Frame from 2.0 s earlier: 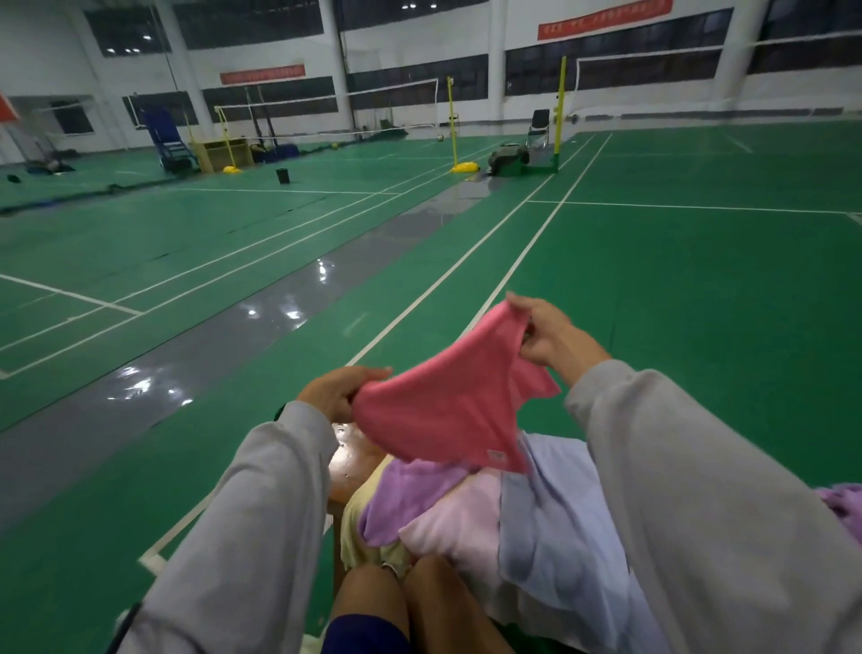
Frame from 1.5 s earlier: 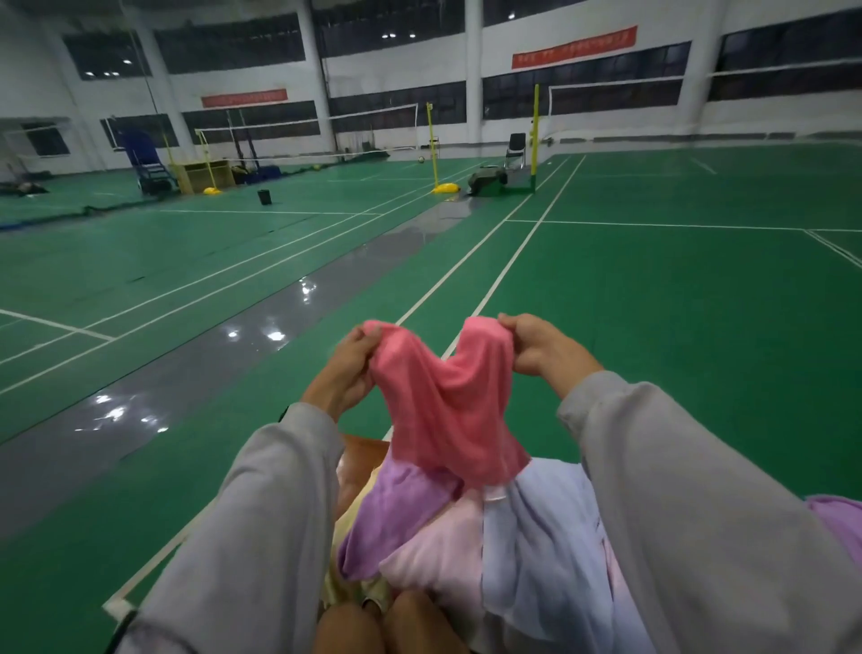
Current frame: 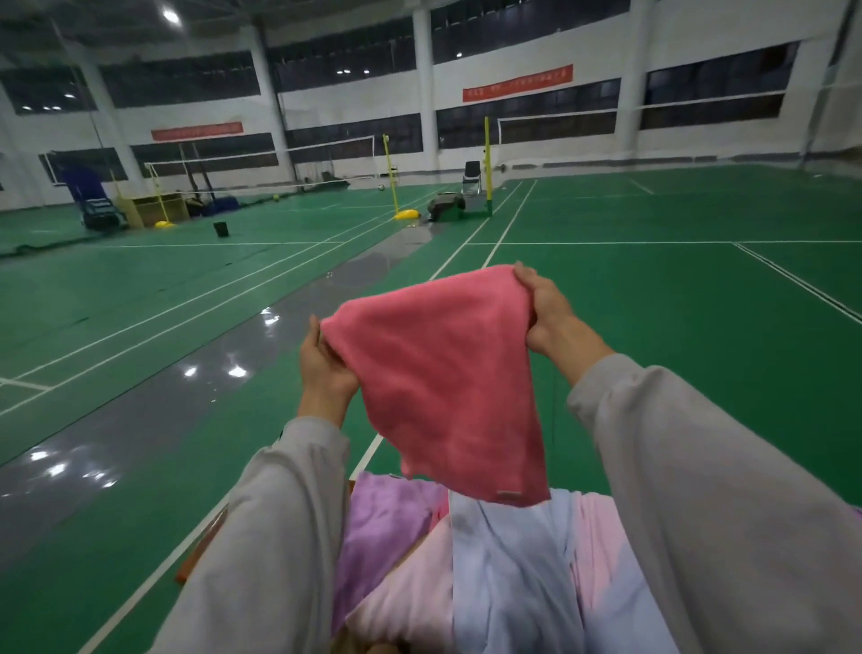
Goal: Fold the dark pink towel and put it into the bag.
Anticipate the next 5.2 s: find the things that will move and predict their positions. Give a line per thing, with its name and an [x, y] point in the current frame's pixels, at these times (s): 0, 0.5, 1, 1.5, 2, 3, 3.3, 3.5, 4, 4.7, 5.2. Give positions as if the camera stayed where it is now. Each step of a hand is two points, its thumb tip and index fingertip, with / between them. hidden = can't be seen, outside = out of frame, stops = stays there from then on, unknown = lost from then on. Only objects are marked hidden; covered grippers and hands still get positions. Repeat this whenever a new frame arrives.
dark pink towel: [447, 378] [438, 399] [428, 401] [419, 400] [413, 409] [396, 425] [393, 406] [384, 379] [406, 498] [414, 523] [415, 530]
left hand: [330, 317]/[348, 321] [357, 348]/[362, 338] [330, 347]/[336, 325] [311, 335]/[322, 336] [288, 351]/[306, 353] [275, 371]/[284, 368] [295, 363]/[293, 355] [291, 342]/[286, 335] [296, 461]/[294, 471] [318, 476]/[312, 490] [340, 499]/[333, 514]
right hand: [507, 275]/[503, 281] [482, 301]/[480, 318] [514, 307]/[524, 296] [540, 330]/[529, 338] [513, 322]/[495, 322] [507, 340]/[492, 341] [496, 343]/[475, 341] [470, 322]/[466, 320] [484, 449]/[481, 443] [496, 470]/[495, 475] [490, 490]/[498, 493]

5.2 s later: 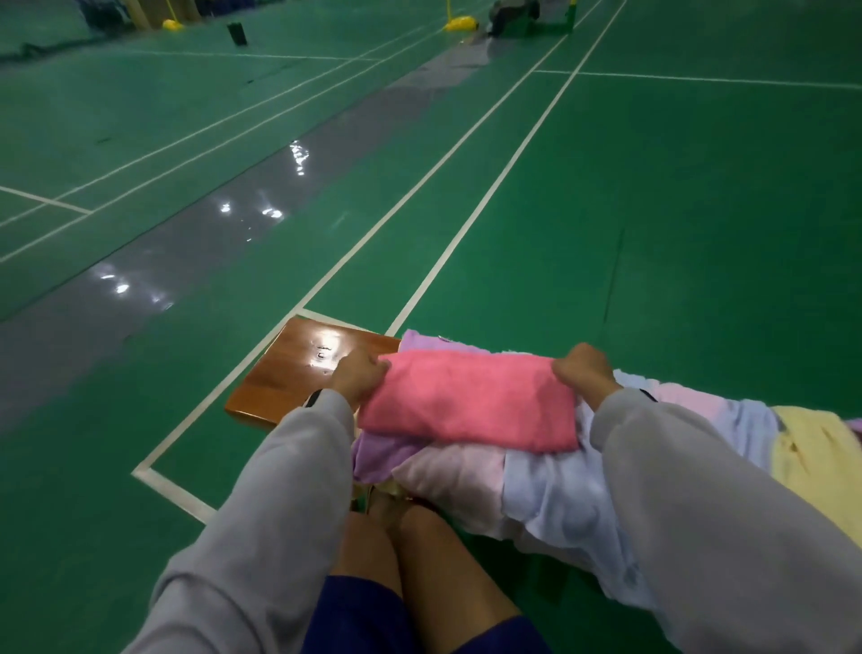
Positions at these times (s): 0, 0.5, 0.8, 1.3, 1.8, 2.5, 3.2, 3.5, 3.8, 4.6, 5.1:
dark pink towel: [469, 399] [452, 393] [453, 394] [516, 418] [602, 427] [562, 406] [521, 370] [405, 386] [301, 320] [285, 347] [291, 365]
small purple towel: [385, 452] [385, 452] [385, 452] [385, 452] [385, 452] [385, 452] [385, 452] [385, 452] [385, 452] [400, 400] [411, 392]
left hand: [388, 359]/[380, 373] [393, 384]/[377, 394] [395, 388]/[381, 381] [450, 349]/[449, 349] [549, 368]/[545, 374] [492, 388]/[476, 394] [487, 345]/[484, 357] [386, 363]/[398, 363] [303, 323]/[304, 313] [370, 371]/[358, 347] [407, 367]/[402, 381]
right hand: [558, 369]/[566, 373] [441, 369]/[437, 377] [422, 372]/[422, 382] [471, 329]/[452, 372] [574, 343]/[548, 381] [539, 396]/[547, 389] [521, 355]/[519, 355] [450, 360]/[440, 364] [368, 322]/[373, 314] [408, 362]/[405, 355] [454, 367]/[462, 367]

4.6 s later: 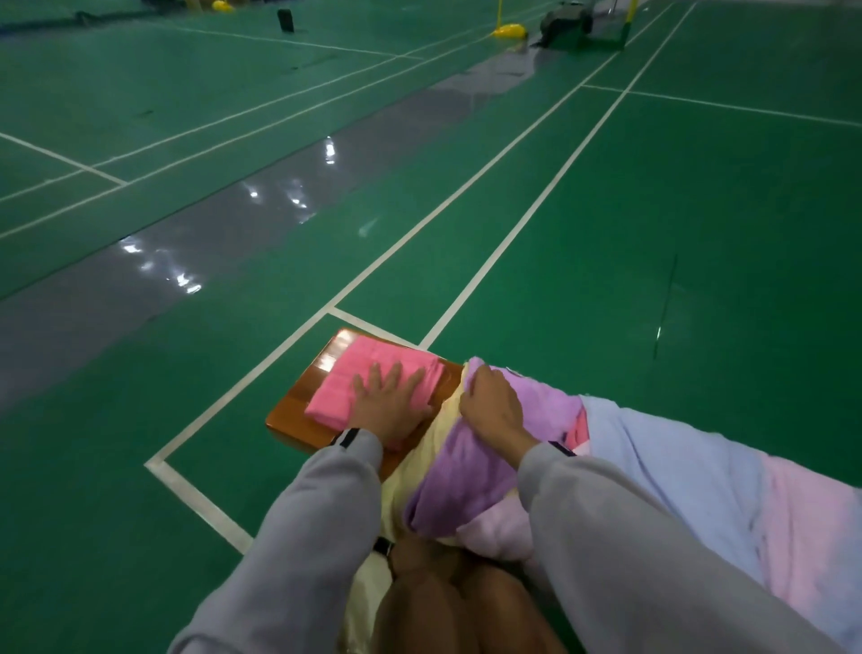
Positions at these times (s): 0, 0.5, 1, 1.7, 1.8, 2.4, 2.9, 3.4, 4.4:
dark pink towel: [370, 383] [399, 423] stops
small purple towel: [482, 452] [500, 446] [636, 421] [739, 369] [738, 344] [745, 405] [690, 362] [768, 435] [675, 406]
left hand: [433, 403]/[417, 371] [481, 406]/[474, 421] [591, 282]/[598, 301] [641, 239]/[645, 284] [635, 222]/[631, 251] [611, 265]/[608, 321] [551, 249]/[556, 253] [673, 268]/[694, 301] [602, 194]/[568, 246]
right hand: [477, 398]/[473, 388] [533, 412]/[538, 410] [622, 324]/[561, 352] [661, 253]/[635, 262] [687, 230]/[650, 266] [647, 236]/[651, 262] [698, 215]/[690, 233] [694, 155]/[650, 192] [786, 224]/[726, 248]

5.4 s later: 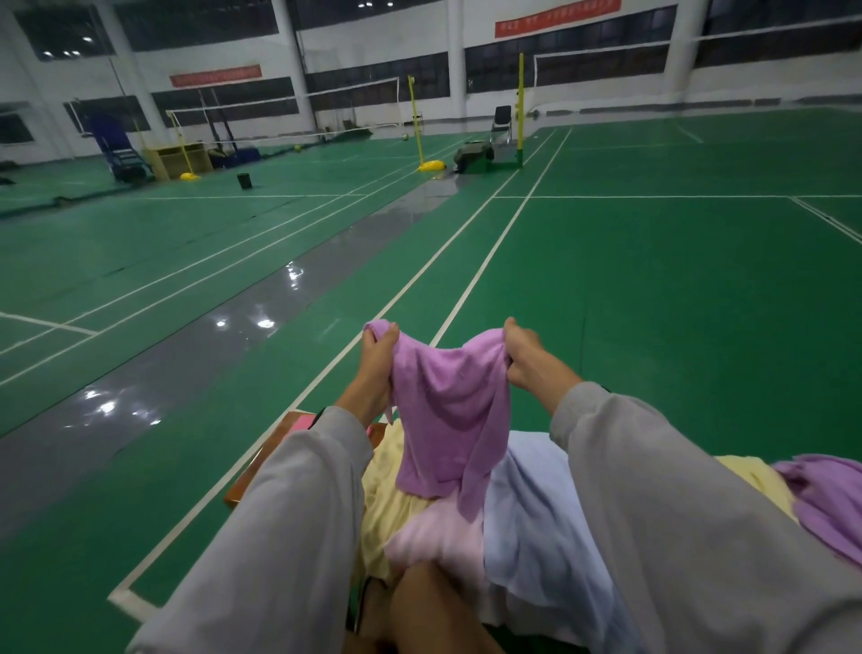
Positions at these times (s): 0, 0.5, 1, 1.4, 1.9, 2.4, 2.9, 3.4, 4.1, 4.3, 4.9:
small purple towel: [451, 411] [444, 409] [453, 413] [457, 423] [449, 379] [435, 412] [444, 380] [455, 359] [448, 377] [452, 369] [443, 354]
left hand: [399, 327]/[395, 332] [391, 331]/[380, 328] [405, 336]/[374, 326] [411, 345]/[382, 335] [395, 319]/[407, 331] [400, 315]/[398, 317] [395, 290]/[399, 302] [376, 305]/[367, 313] [357, 294]/[350, 308] [339, 293]/[341, 290] [329, 284]/[336, 289]
right hand: [505, 323]/[492, 340] [492, 322]/[479, 342] [508, 329]/[496, 362] [511, 344]/[496, 378] [513, 298]/[481, 322] [504, 320]/[499, 329] [515, 272]/[509, 276] [533, 263]/[530, 269] [551, 289]/[544, 297] [551, 275]/[544, 286] [543, 270]/[538, 276]

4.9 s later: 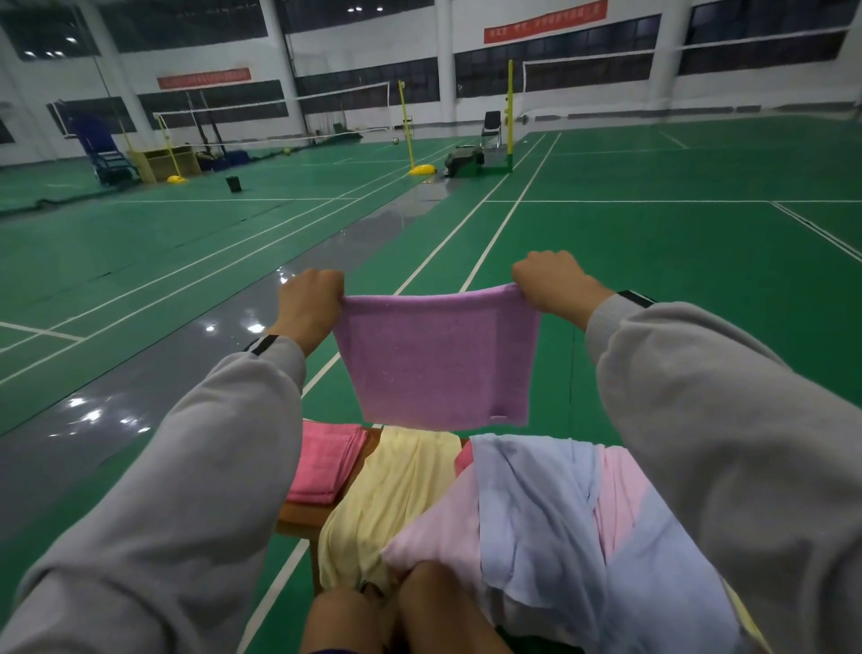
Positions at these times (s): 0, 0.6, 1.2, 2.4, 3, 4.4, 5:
small purple towel: [439, 360] [448, 386] [421, 339] [426, 495] [422, 508] [423, 491] [433, 494]
left hand: [325, 292]/[332, 297] [346, 329]/[354, 327] [328, 293]/[331, 295] [344, 485]/[343, 496] [331, 469]/[335, 483] [358, 488]/[354, 494] [393, 472]/[391, 467]
right hand: [536, 277]/[532, 283] [544, 294]/[537, 299] [510, 284]/[513, 297] [492, 535]/[496, 541] [500, 459]/[508, 472] [353, 468]/[376, 468] [369, 438]/[372, 468]

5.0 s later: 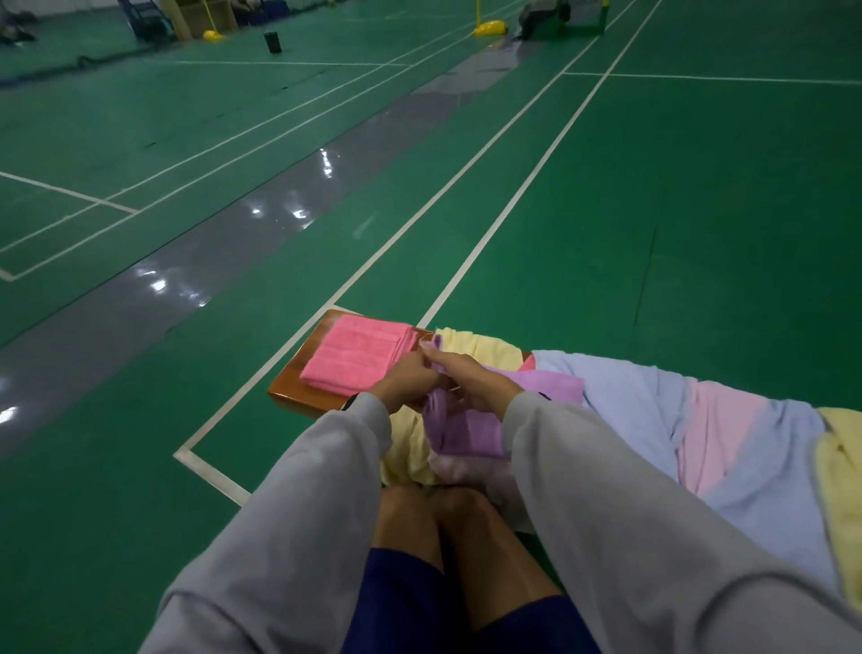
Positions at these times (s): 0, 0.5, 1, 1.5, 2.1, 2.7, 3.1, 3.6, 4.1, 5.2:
dark pink towel: [358, 355] [358, 355] [358, 355] [358, 355] [358, 355] [358, 355] [339, 382] [239, 437] outside [307, 627]
small purple towel: [492, 410] [521, 412] [526, 413] [529, 408] [402, 350] [356, 347] [354, 355] [278, 386] [204, 566] [301, 620]
left hand: [449, 382]/[447, 376] [510, 366]/[509, 373] [502, 406]/[482, 410] [531, 402]/[510, 406] [374, 332]/[382, 355] [330, 350]/[322, 350] [344, 357]/[338, 361] [258, 388]/[270, 402] [192, 601]/[187, 623] outside
right hand: [424, 342]/[424, 374] [521, 368]/[516, 368] [540, 400]/[556, 403] [535, 394]/[559, 391] [415, 331]/[421, 332] [375, 335]/[390, 360] [352, 348]/[373, 365] [299, 383]/[291, 396] [227, 551]/[226, 551] [296, 589]/[310, 579]

